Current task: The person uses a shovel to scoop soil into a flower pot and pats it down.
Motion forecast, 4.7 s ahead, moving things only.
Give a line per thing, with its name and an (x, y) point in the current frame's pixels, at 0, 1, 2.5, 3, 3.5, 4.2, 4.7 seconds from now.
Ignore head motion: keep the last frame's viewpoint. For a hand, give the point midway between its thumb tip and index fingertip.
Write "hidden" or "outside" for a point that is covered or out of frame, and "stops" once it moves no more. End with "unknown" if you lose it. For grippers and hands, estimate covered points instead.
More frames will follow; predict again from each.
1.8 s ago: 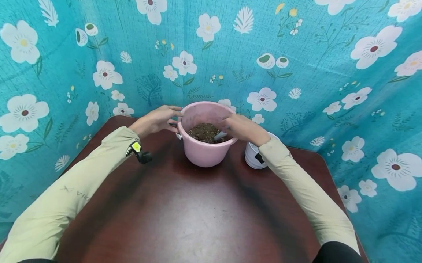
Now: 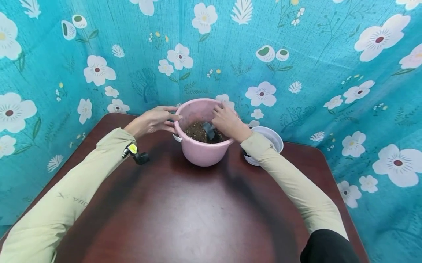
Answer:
small light blue shovel: (212, 128) (209, 131) (229, 112) (246, 113) (267, 121) (282, 132) (285, 133)
right hand: (222, 121) (221, 124) (246, 114) (265, 115) (286, 125) (301, 135) (306, 129)

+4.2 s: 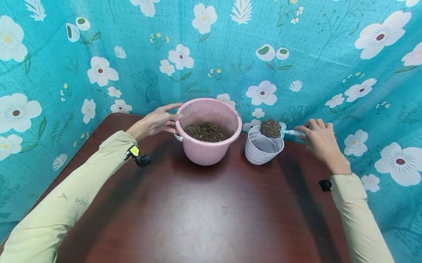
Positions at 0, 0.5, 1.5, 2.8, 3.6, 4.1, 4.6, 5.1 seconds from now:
small light blue shovel: (283, 131) (285, 132) (251, 109) (216, 129) (207, 133) (205, 131) (208, 126) (212, 118)
right hand: (302, 134) (306, 128) (272, 107) (223, 119) (217, 129) (215, 128) (220, 124) (225, 116)

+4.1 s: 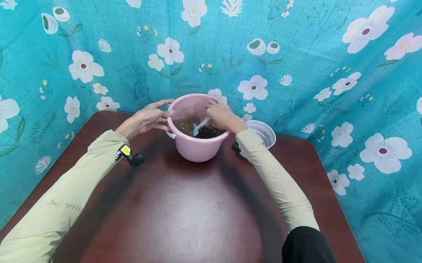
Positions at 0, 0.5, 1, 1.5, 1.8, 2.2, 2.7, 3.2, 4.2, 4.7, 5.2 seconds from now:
small light blue shovel: (198, 128) (200, 122) (204, 114) (212, 110) (220, 111) (234, 110) (253, 114) (268, 119) (278, 119) (268, 110) (225, 105)
right hand: (208, 124) (212, 120) (218, 112) (227, 108) (236, 110) (250, 111) (268, 117) (284, 122) (297, 118) (286, 112) (242, 101)

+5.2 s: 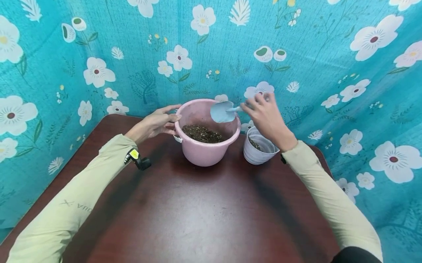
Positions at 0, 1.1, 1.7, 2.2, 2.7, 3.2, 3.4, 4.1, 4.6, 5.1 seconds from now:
small light blue shovel: (231, 110) (205, 130) (202, 134) (202, 132) (204, 126) (213, 123) (215, 122) (229, 115) (247, 114) (270, 119)
right hand: (249, 106) (215, 127) (212, 131) (214, 128) (216, 124) (226, 122) (230, 121) (246, 116) (264, 116) (286, 122)

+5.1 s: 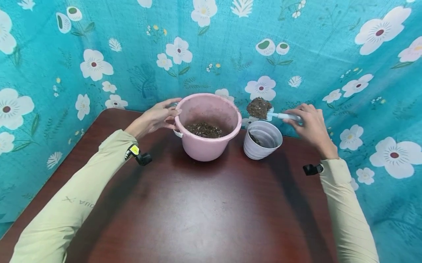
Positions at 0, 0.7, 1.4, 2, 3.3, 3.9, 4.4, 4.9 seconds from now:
small light blue shovel: (271, 114) (283, 122) (286, 119) (247, 105) hidden (212, 131) (207, 130) (206, 131)
right hand: (288, 118) (301, 124) (305, 119) (265, 103) unknown

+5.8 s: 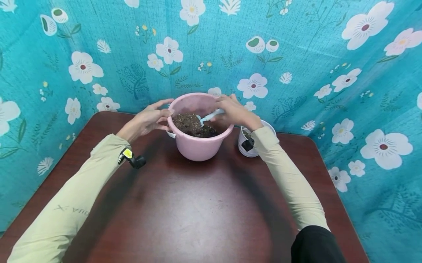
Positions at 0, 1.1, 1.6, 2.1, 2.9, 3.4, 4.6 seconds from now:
small light blue shovel: (202, 121) (218, 110) (234, 105) (252, 111) (272, 123) (276, 128) (264, 105)
right hand: (212, 118) (231, 110) (248, 106) (265, 113) (287, 125) (291, 127) (282, 103)

